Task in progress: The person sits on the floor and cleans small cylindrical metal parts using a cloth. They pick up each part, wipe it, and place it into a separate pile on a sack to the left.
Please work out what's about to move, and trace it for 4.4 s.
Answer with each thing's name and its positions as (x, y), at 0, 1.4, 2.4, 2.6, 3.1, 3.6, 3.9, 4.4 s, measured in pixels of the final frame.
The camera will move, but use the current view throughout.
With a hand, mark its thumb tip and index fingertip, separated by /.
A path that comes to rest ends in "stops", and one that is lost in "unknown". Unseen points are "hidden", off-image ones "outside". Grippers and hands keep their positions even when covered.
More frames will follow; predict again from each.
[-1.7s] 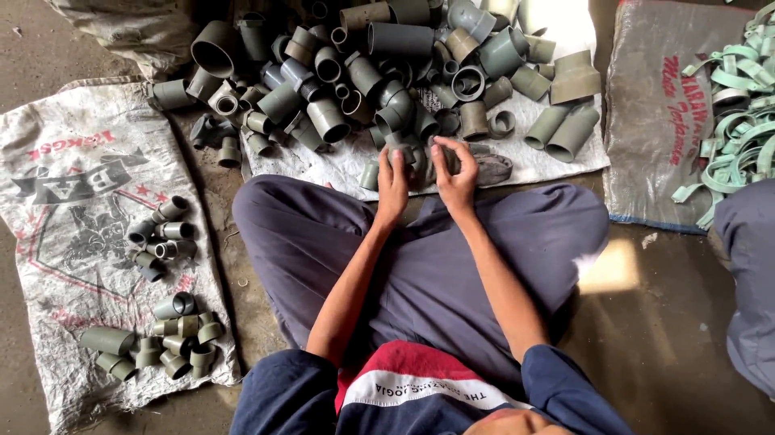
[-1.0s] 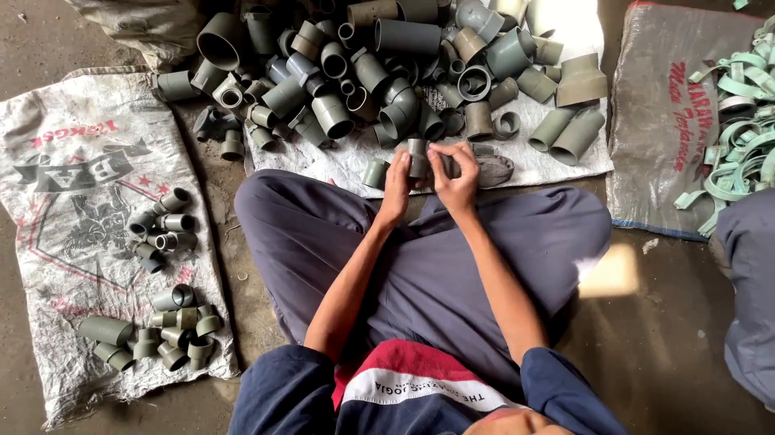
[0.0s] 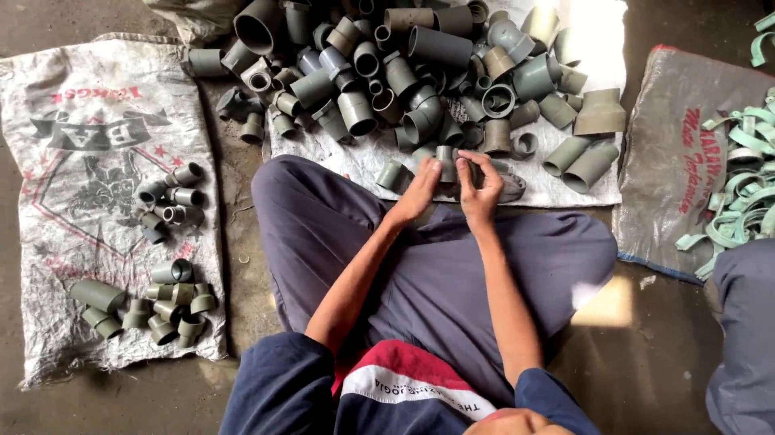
gray pipe reducer fitting: (446, 164) (438, 150) stops
left hand: (446, 159)/(445, 156) (437, 158)/(439, 158) (437, 156)/(440, 163) (436, 157)/(442, 167) (424, 153)/(442, 153) (437, 159)/(427, 152) (424, 154)/(432, 147) (438, 161)/(437, 153)

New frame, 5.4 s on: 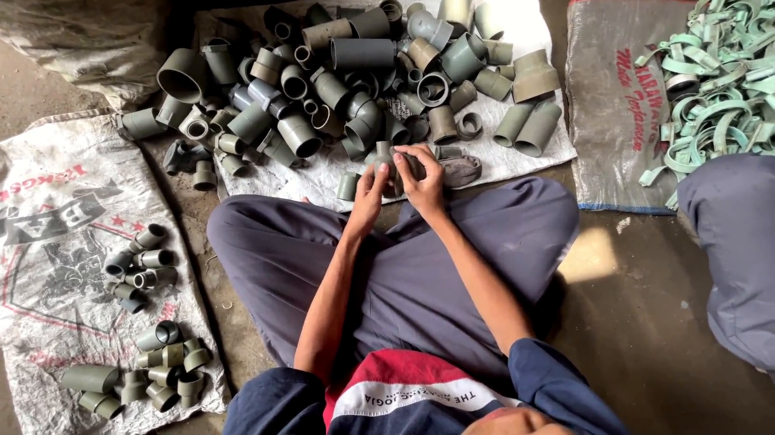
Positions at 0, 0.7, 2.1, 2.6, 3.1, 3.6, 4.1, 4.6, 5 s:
left hand: (386, 166)/(396, 175) (371, 162)/(371, 163) (375, 163)/(391, 159) (373, 162)/(381, 160) (372, 164)/(381, 166) (385, 169)/(379, 165) (385, 170)/(385, 164) (399, 177)/(385, 165) (370, 167)/(368, 152)

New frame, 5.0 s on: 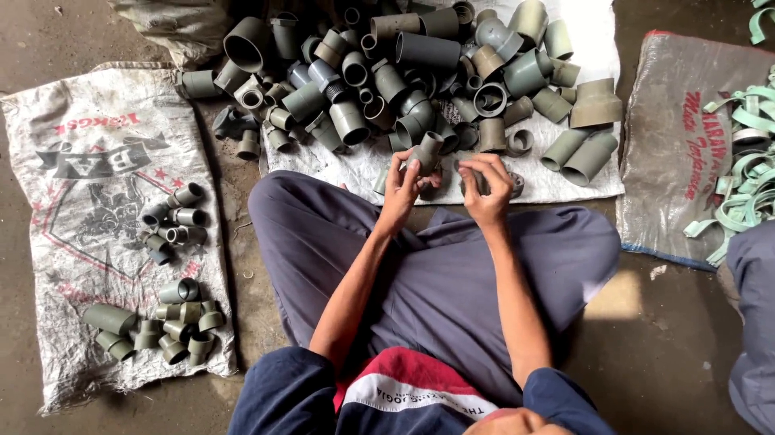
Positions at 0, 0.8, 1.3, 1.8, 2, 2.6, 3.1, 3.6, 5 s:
gray pipe reducer fitting: (426, 152) (438, 162) (440, 158) (432, 158) (435, 161) (437, 159) (419, 149) (417, 149) (436, 26)
gray-brown cloth: (512, 185) (512, 185) (512, 185) (512, 185) (512, 185) (512, 185) (470, 161) (449, 174) (470, 131)
left hand: (419, 163)/(419, 149) (430, 170)/(428, 161) (425, 165)/(432, 170) (420, 159)/(437, 179) (421, 164)/(440, 171) (428, 167)/(431, 159) (422, 160)/(433, 150) (445, 172)/(430, 164) (467, 68)/(462, 76)
right hand: (460, 166)/(459, 165) (459, 159)/(459, 156) (455, 160)/(455, 157) (457, 164)/(455, 161) (450, 165)/(450, 163) (460, 153)/(461, 149) (467, 172)/(472, 134) (451, 163)/(462, 159) (476, 90)/(507, 90)

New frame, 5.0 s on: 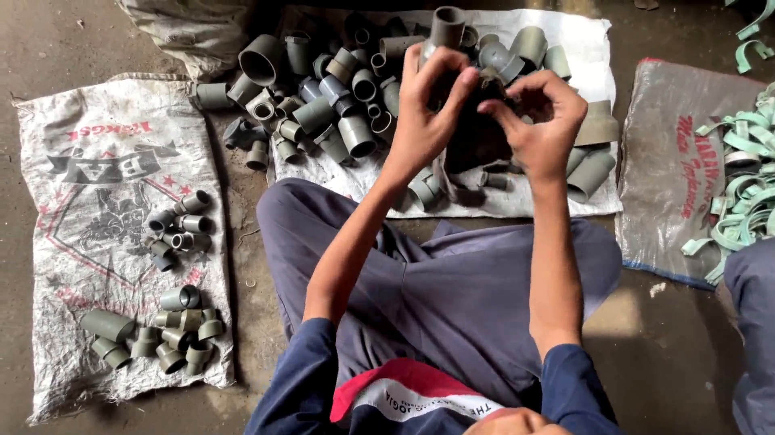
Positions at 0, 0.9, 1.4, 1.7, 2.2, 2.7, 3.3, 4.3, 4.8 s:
gray pipe reducer fitting: (443, 35) (441, 33) (406, 72) (397, 97) (384, 108) (410, 133) (426, 146) (440, 176) (436, 166)
gray-brown cloth: (475, 130) (461, 160) (438, 160) (432, 163) (430, 150) (423, 166) (435, 170) (448, 196) (444, 192)
left hand: (472, 73)/(467, 82) (467, 71)/(461, 80) (459, 129)/(437, 91) (425, 126)/(422, 122) (373, 107)/(380, 94) (399, 128)/(398, 123) (426, 147)/(406, 138) (426, 185)/(424, 179) (424, 168)/(423, 169)
right hand: (479, 97)/(508, 97) (474, 134)/(501, 86) (442, 134)/(455, 138) (430, 152)/(443, 140) (433, 141)/(439, 130) (411, 152)/(413, 144) (432, 158)/(436, 155) (454, 168)/(469, 160) (453, 165)/(461, 157)

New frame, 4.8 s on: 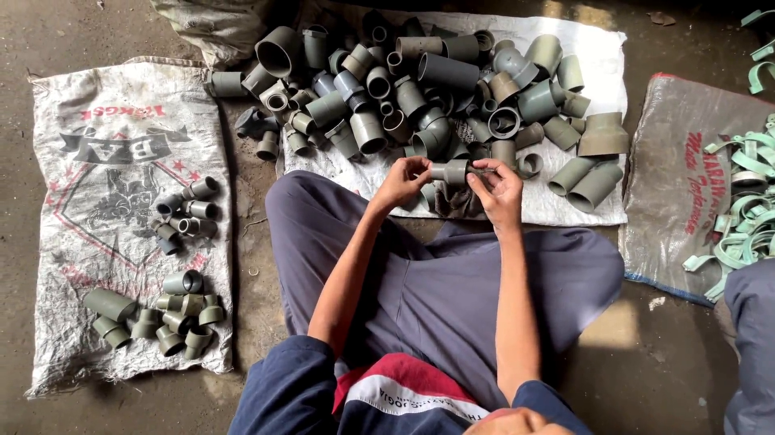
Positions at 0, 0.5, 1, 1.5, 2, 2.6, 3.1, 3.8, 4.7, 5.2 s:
gray pipe reducer fitting: (451, 172) (447, 170) (450, 174) (451, 168) (472, 146) (507, 185) (453, 156) (447, 166) (449, 156) (475, 162)
gray-brown cloth: (457, 198) (447, 199) (448, 201) (449, 196) (439, 104) (359, 118) (413, 148) (420, 167) (413, 165) (425, 170)
left hand: (438, 173)/(436, 174) (424, 159)/(426, 160) (422, 145)/(424, 142) (451, 154)/(440, 155) (414, 49)/(411, 57) (229, 52)/(243, 62) (406, 125)/(402, 121) (425, 175)/(421, 163) (437, 183)/(437, 188) (424, 168)/(421, 168)
right hand: (467, 173)/(476, 164) (446, 185)/(457, 154) (450, 190)/(457, 160) (443, 181)/(453, 149) (455, 156)/(467, 134) (496, 193)/(501, 174) (462, 159)/(465, 147) (439, 175)/(449, 156) (449, 163)/(461, 149) (497, 153)/(467, 146)

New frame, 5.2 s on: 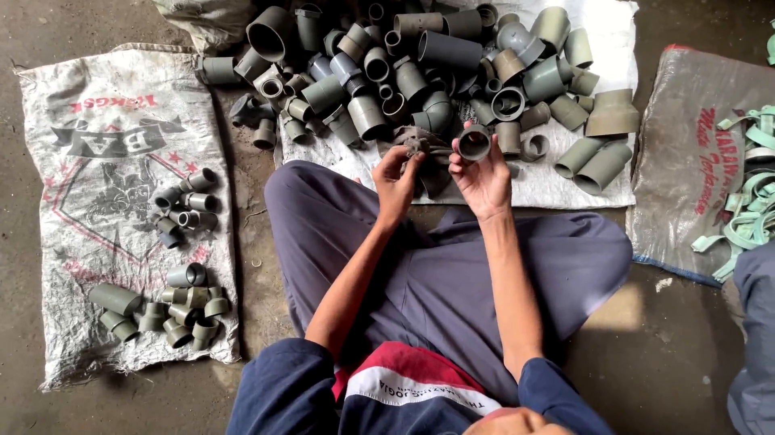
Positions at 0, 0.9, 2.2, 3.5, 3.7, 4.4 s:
gray pipe reducer fitting: (473, 145) (445, 152) (438, 169) (431, 171) stops
left hand: (421, 152)/(418, 153) (437, 166)/(433, 167) (428, 165)/(406, 156) (413, 178)/(424, 158) (401, 172)/(414, 151) (420, 174)/(423, 157)
right hand: (496, 135)/(466, 129) (467, 157)/(459, 137) (438, 179)/(454, 155) (423, 174)/(437, 154) (420, 172)/(433, 156) (433, 171)/(437, 150)

